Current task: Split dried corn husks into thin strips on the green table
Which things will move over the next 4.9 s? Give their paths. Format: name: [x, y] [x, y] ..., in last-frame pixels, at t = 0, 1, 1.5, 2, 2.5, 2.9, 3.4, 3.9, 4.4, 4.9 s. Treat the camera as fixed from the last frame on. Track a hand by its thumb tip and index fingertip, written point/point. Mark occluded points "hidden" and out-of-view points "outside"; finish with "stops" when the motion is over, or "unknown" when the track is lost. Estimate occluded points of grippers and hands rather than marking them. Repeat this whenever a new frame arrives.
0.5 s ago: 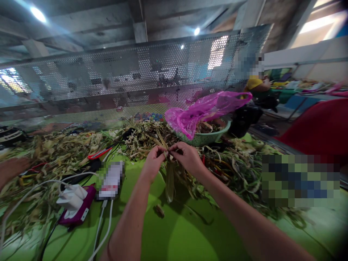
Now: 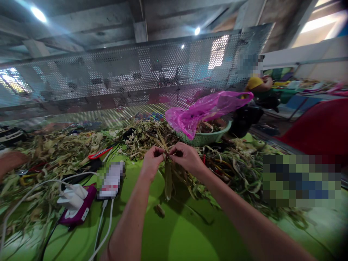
dried corn husk: [168, 167] [168, 167] [168, 167] [168, 166] [164, 164] [164, 166] [165, 165] [166, 165] [164, 165] [156, 164]
left hand: [169, 154]/[164, 152] [164, 154]/[166, 151] [167, 154]/[167, 151] [167, 153]/[167, 151] [159, 147]/[157, 150] [157, 144]/[157, 150] [164, 148]/[163, 150] [165, 153]/[162, 150] [169, 152]/[168, 153] [160, 148]/[158, 151]
right hand: [171, 155]/[170, 155] [172, 153]/[168, 152] [172, 154]/[170, 152] [172, 152]/[171, 151] [175, 151]/[177, 155] [176, 154]/[176, 156] [168, 156]/[167, 151] [170, 151]/[172, 149] [172, 149]/[174, 148] [180, 147]/[177, 143]

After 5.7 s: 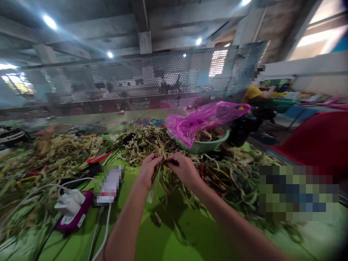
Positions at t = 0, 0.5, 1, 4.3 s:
left hand: [164, 157]/[161, 159] [166, 159]/[164, 161] [156, 151]/[154, 156] unknown
right hand: [167, 162]/[166, 163] [170, 160]/[170, 162] [191, 146]/[192, 148] unknown

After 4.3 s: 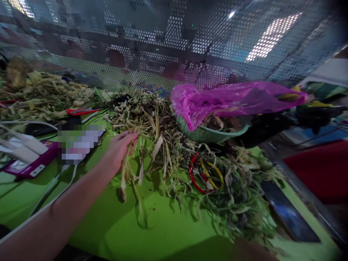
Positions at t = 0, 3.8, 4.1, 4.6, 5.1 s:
dried corn husk: hidden [127, 152] [126, 154] [129, 155] [138, 157]

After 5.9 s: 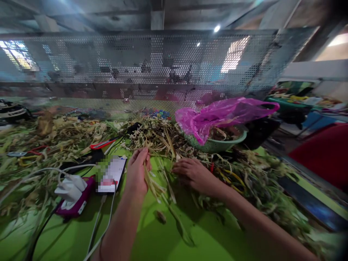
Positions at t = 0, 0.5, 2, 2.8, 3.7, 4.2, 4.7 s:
dried corn husk: [149, 175] [148, 176] [172, 179] [161, 177] [155, 177] stops
left hand: [150, 148]/[147, 153] [148, 147]/[147, 153] [179, 167]/[176, 169] [167, 157]/[163, 164] [162, 154]/[158, 158] stops
right hand: [182, 174]/[174, 167] [181, 178]/[170, 173] [182, 171]/[186, 177] [200, 152]/[195, 146] [192, 191]/[185, 173] [231, 179]/[226, 176] [231, 182]/[222, 168]

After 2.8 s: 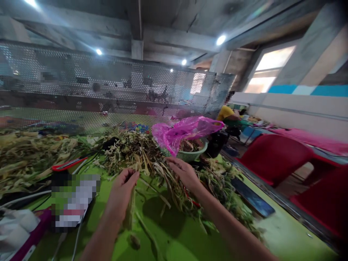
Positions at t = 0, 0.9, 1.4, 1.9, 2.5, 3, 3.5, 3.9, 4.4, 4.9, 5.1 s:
dried corn husk: [134, 193] [128, 195] [129, 196] [129, 196] [128, 196] [125, 191] [128, 189] [130, 189] stops
red and yellow handled scissors: [192, 194] [192, 194] [189, 185] [187, 179] [196, 176] [162, 197] [160, 194] [154, 197] [156, 197] [154, 197] hidden
left hand: [140, 171]/[137, 178] [135, 169]/[132, 174] [135, 170]/[132, 173] [136, 170]/[134, 174] [131, 169]/[130, 172] [125, 167]/[124, 171] [126, 167]/[126, 170] [129, 167]/[129, 172] stops
right hand: [171, 164]/[167, 158] [165, 203]/[159, 185] [196, 185]/[194, 184] [197, 189]/[190, 176] [199, 191]/[193, 170] [169, 216]/[158, 182] [160, 200]/[155, 188] [157, 200]/[151, 188] [154, 200]/[151, 189] [152, 200]/[150, 189] unknown

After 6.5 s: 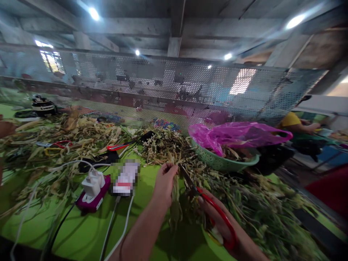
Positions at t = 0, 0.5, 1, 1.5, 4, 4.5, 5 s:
dried corn husk: [176, 184] [171, 180] [178, 178] [191, 178] [178, 169] [185, 170] [188, 170]
red and yellow handled scissors: hidden [202, 183] [210, 187] [223, 196] [223, 196] hidden hidden
left hand: [179, 165]/[175, 168] [170, 161]/[167, 163] [177, 162]/[172, 160] [181, 168]/[183, 163] [183, 168]/[182, 175] unknown

